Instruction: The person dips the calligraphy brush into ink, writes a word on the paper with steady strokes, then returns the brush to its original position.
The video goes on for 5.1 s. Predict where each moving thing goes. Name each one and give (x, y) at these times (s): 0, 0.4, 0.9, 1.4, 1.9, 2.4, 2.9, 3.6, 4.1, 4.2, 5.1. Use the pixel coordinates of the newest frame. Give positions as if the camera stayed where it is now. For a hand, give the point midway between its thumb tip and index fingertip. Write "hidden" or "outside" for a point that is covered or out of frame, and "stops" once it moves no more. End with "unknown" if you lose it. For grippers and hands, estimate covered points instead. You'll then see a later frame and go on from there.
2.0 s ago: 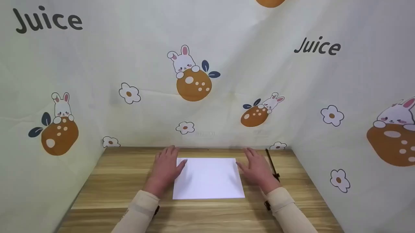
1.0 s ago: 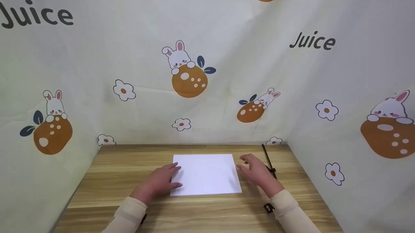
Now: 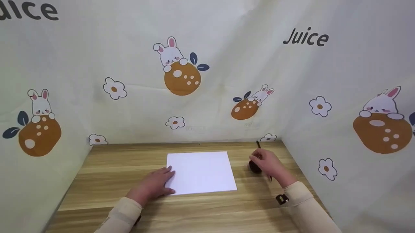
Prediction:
dark calligraphy brush: (265, 161) (265, 161) (265, 161) (265, 161) (265, 160) (265, 159) (267, 152) (264, 149) (270, 142) (270, 142) (269, 145)
right hand: (248, 159) (262, 156) (265, 157) (264, 161) (264, 164) (264, 164) (263, 156) (260, 151) (263, 145) (263, 146) (263, 151)

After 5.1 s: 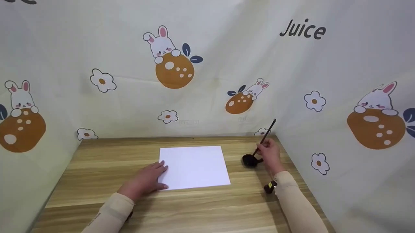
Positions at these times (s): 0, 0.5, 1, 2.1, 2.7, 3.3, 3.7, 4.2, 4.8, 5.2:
dark calligraphy brush: (263, 140) (264, 141) (265, 139) (262, 139) (264, 136) (238, 135) (215, 136) (192, 137) (180, 138) (178, 142)
right hand: (257, 145) (259, 145) (260, 143) (257, 142) (257, 139) (230, 139) (208, 140) (184, 142) (174, 143) (171, 146)

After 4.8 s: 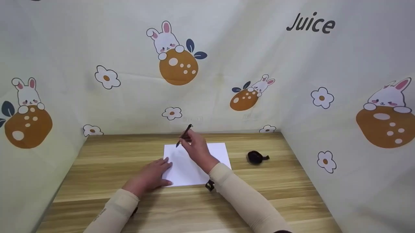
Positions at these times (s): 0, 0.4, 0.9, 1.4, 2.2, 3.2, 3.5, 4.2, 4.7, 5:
dark calligraphy brush: (184, 135) (182, 139) (180, 142) (179, 143) (179, 146) (178, 150) (178, 152) (178, 155) stops
right hand: (178, 140) (175, 143) (175, 146) (175, 149) (174, 151) (173, 156) (173, 158) (172, 162) stops

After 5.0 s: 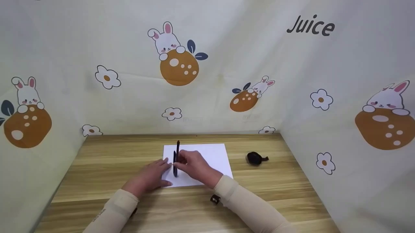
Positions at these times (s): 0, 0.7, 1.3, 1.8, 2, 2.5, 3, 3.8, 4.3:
dark calligraphy brush: (177, 157) (182, 149) (186, 141) (186, 141) (186, 141) (185, 142) (185, 142) (185, 144) (186, 147)
right hand: (172, 165) (176, 154) (180, 146) (179, 145) (179, 145) (178, 146) (179, 148) (179, 152) (180, 154)

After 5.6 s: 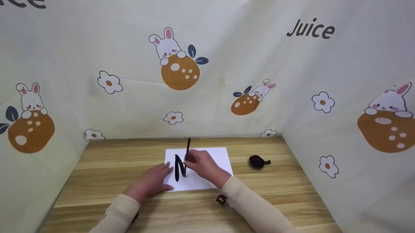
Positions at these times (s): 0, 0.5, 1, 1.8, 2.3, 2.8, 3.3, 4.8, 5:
dark calligraphy brush: (187, 155) (187, 155) (187, 153) (186, 148) (185, 144) (188, 140) (188, 139) (193, 139) (195, 139)
right hand: (181, 164) (181, 164) (182, 162) (181, 156) (181, 150) (183, 145) (183, 143) (188, 143) (189, 144)

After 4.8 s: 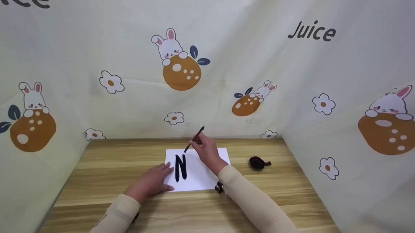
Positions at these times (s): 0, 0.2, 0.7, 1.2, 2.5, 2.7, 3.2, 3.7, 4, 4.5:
dark calligraphy brush: (194, 139) (196, 140) (197, 141) (196, 144) (194, 146) (194, 147) (195, 148) (195, 150) (196, 152) (197, 154)
right hand: (188, 144) (190, 144) (191, 146) (191, 148) (189, 152) (189, 152) (189, 154) (189, 157) (190, 158) (191, 162)

